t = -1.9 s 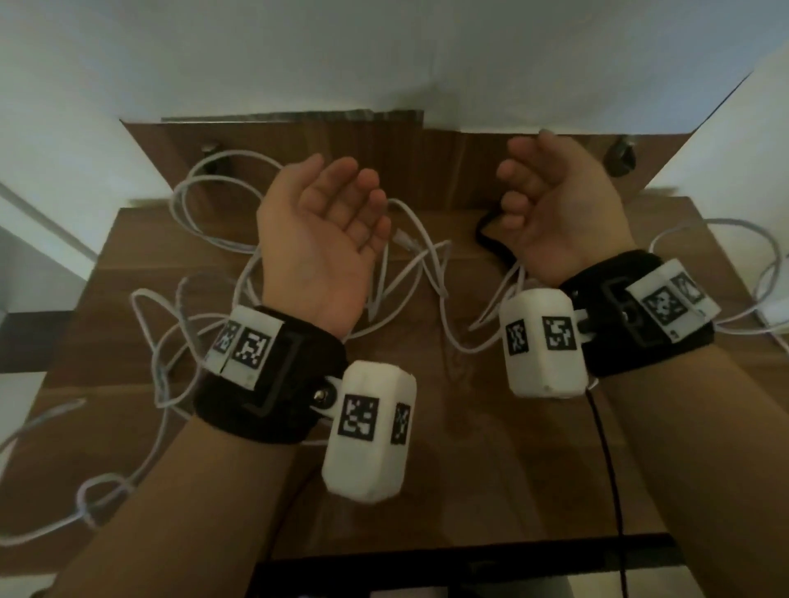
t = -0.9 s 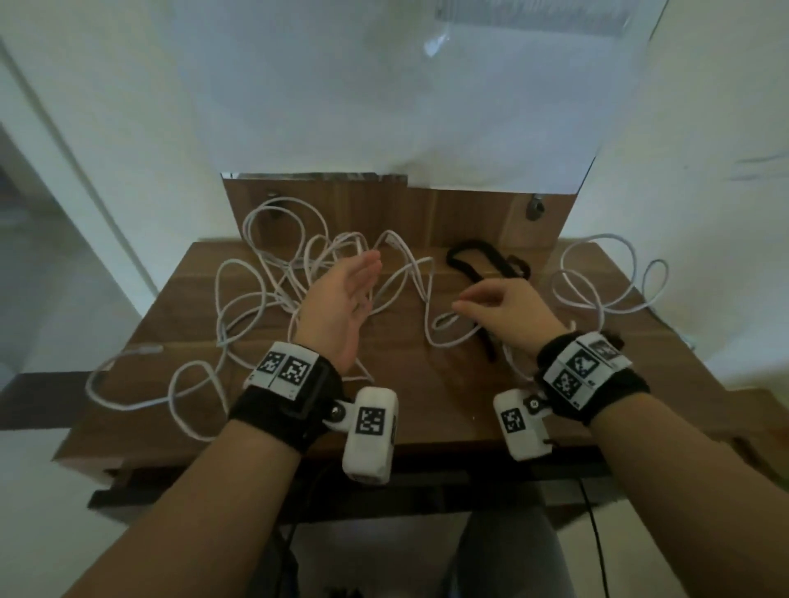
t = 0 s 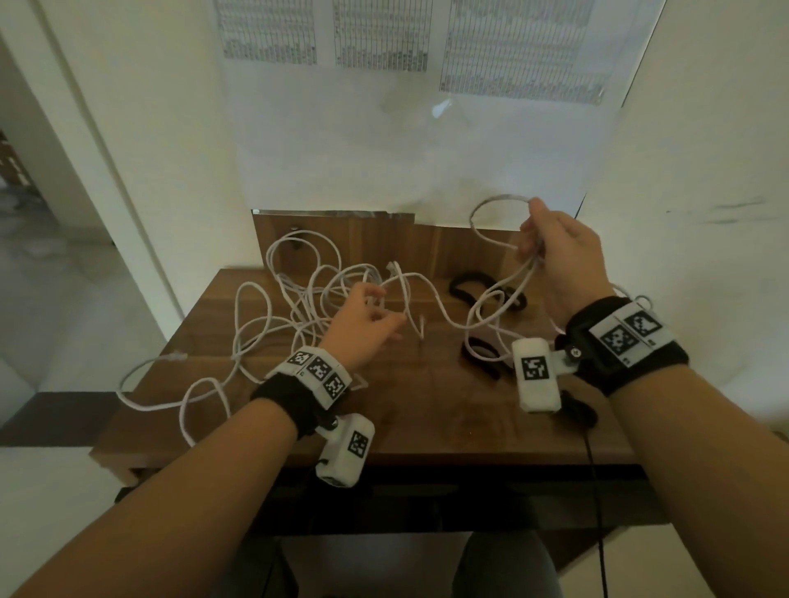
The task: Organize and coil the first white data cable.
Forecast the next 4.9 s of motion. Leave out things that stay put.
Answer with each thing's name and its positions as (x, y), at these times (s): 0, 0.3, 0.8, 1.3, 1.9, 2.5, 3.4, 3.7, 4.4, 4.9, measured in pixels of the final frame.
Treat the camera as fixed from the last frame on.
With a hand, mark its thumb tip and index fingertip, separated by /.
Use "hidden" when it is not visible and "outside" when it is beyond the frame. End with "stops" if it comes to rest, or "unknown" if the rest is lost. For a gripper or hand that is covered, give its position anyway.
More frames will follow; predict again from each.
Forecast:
white data cable: (493, 300) (489, 278) (462, 283) (461, 282) (450, 289) (460, 271) (455, 290) (421, 286) (410, 271) (460, 229)
left hand: (404, 312)/(390, 292) (458, 321)/(465, 292) (447, 238)/(457, 248) (427, 282)/(415, 261) (422, 138)/(428, 151) (385, 174)/(387, 182) (426, 310)/(406, 295) (416, 282)/(396, 286) (376, 227)/(388, 230) (338, 178)/(345, 212)
right hand: (531, 203)/(518, 231) (514, 175)/(499, 204) (488, 186)/(480, 213) (525, 153)/(517, 195) (488, 239)/(502, 262) (560, 129)/(550, 148) outside (629, 51)/(607, 69) (420, 249)/(434, 256) (480, 214)/(501, 227)

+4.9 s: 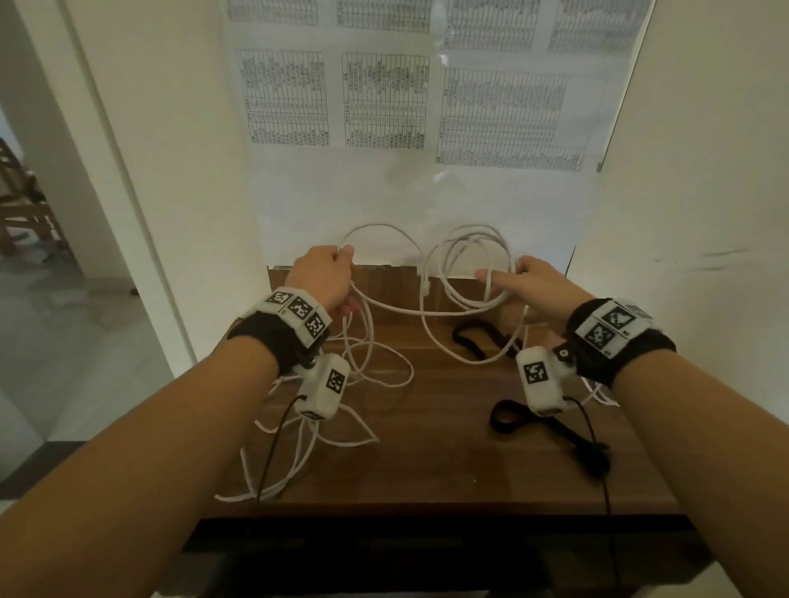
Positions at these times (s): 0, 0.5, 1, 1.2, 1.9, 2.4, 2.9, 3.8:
white data cable: (459, 281) (425, 259) (472, 277) (477, 269) (394, 286) (439, 301) (439, 298) (379, 281)
left hand: (347, 241)/(352, 270) (270, 183)/(294, 197) (353, 210)/(368, 221) (372, 249)/(386, 260) (395, 182)/(404, 187) (342, 283)/(377, 269) (401, 225)/(426, 250) (343, 165)/(358, 198)
right hand: (473, 272)/(495, 281) (542, 235)/(523, 265) (528, 218)/(520, 238) (537, 193)/(513, 209) (403, 268)/(402, 248) (449, 237)/(428, 245) (431, 238)/(415, 242) (442, 320)/(446, 323)

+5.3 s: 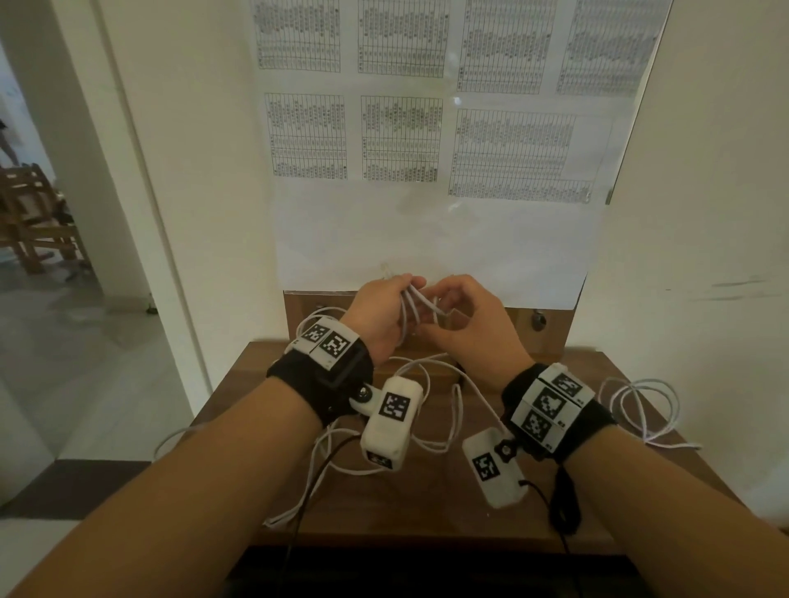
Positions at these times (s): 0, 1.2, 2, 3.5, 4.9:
white data cable: (415, 311) (429, 311) (401, 266) (429, 319) (401, 268)
left hand: (405, 276)/(424, 286) (413, 270)/(427, 300) (378, 206)/(373, 243) (436, 286)/(437, 296) (371, 227)/(364, 256)
right hand: (417, 326)/(428, 296) (454, 264)/(442, 291) (405, 382)/(397, 365) (442, 281)/(454, 275) (396, 362)/(401, 340)

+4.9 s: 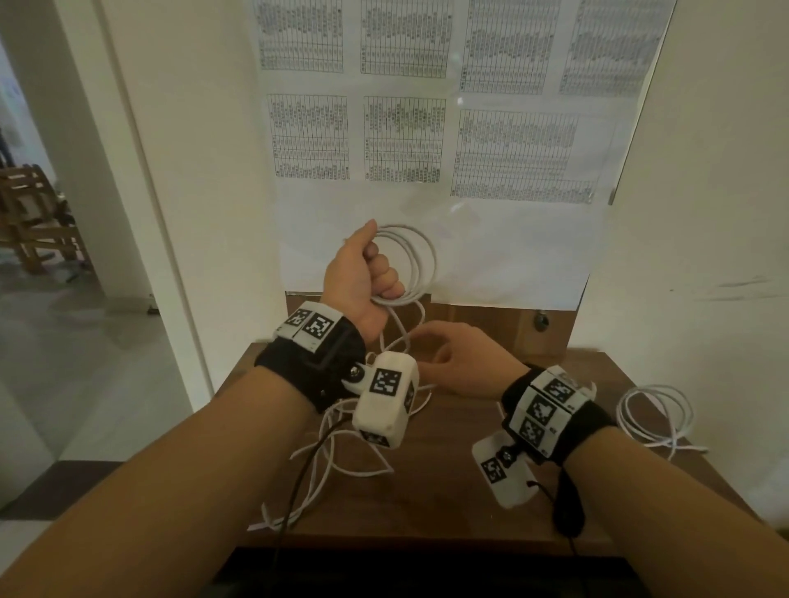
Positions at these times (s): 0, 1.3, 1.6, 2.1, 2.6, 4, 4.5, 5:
white data cable: (404, 269) (338, 247) (343, 252) (352, 261) (430, 341) (427, 331) (434, 335) (436, 340)
left hand: (374, 228)/(367, 257) (297, 215)/(294, 246) (302, 220)/(301, 249) (314, 235)/(317, 260) (421, 296)/(408, 317) (433, 296)/(432, 311) (433, 293)/(421, 311) (449, 302)/(442, 332)
right hand: (400, 363)/(404, 341) (499, 335)/(497, 318) (487, 338)/(485, 339) (478, 323)/(462, 337) (489, 308)/(484, 310) (430, 321)/(430, 292) (428, 311)/(417, 309) (442, 316)/(439, 337)

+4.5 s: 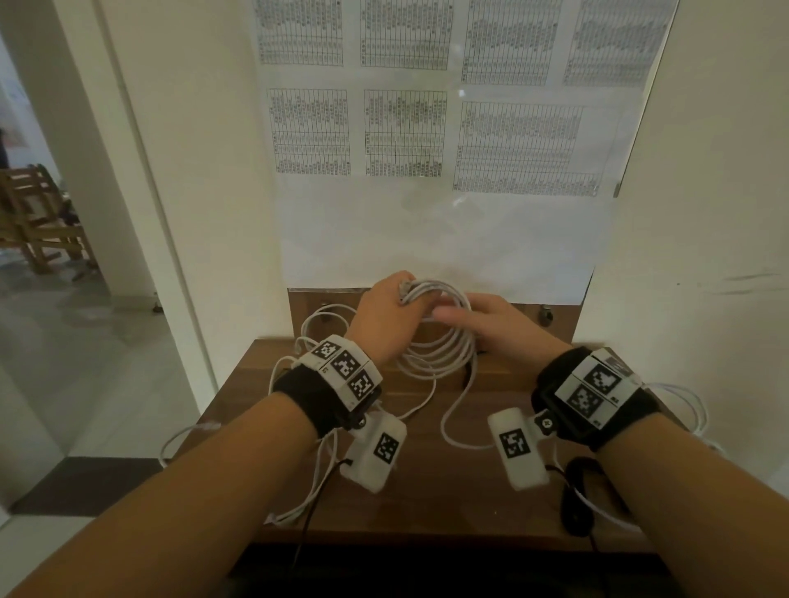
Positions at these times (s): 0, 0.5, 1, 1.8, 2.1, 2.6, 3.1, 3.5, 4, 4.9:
white data cable: (436, 330) (439, 335) (442, 313) (430, 318) (437, 306) (442, 331) (434, 306) (419, 303) (427, 314) (426, 323)
left hand: (435, 288)/(423, 306) (451, 297)/(445, 327) (444, 267)/(435, 299) (419, 271)/(416, 292) (427, 277)/(435, 291) (439, 281)/(428, 301) (413, 254)/(408, 285) (389, 240)/(392, 284) (415, 298)/(424, 285) (419, 300)/(410, 297)
right hand: (430, 306)/(419, 304) (444, 312)/(441, 333) (443, 302)/(432, 321) (404, 377)/(436, 271) (407, 344)/(446, 285) (453, 295)/(449, 304) (411, 349)/(405, 293) (439, 323)/(452, 326) (440, 315)/(442, 315) (464, 295)/(448, 286)

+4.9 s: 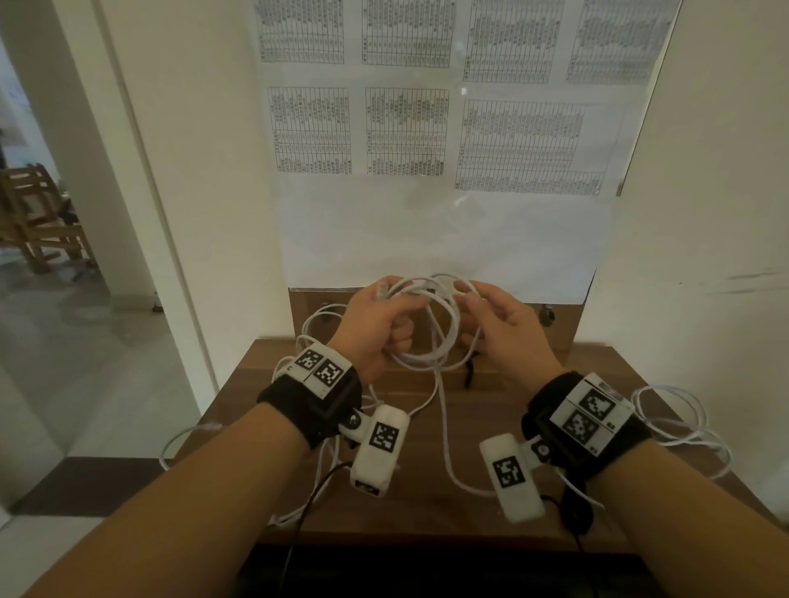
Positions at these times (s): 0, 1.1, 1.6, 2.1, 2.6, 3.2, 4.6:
white data cable: (429, 323) (441, 337) (433, 326) (430, 329) (437, 336) stops
left hand: (422, 300)/(413, 297) (445, 299)/(448, 311) (435, 287)/(430, 299) (430, 278)/(429, 292) (437, 289)/(426, 323) (445, 321)/(428, 309) (424, 304)/(433, 309)
right hand: (467, 295)/(451, 285) (454, 292)/(439, 317) (410, 336)/(425, 292) (447, 291)/(423, 325) (436, 315)/(427, 334) (448, 301)/(429, 305) (456, 274)/(436, 310)

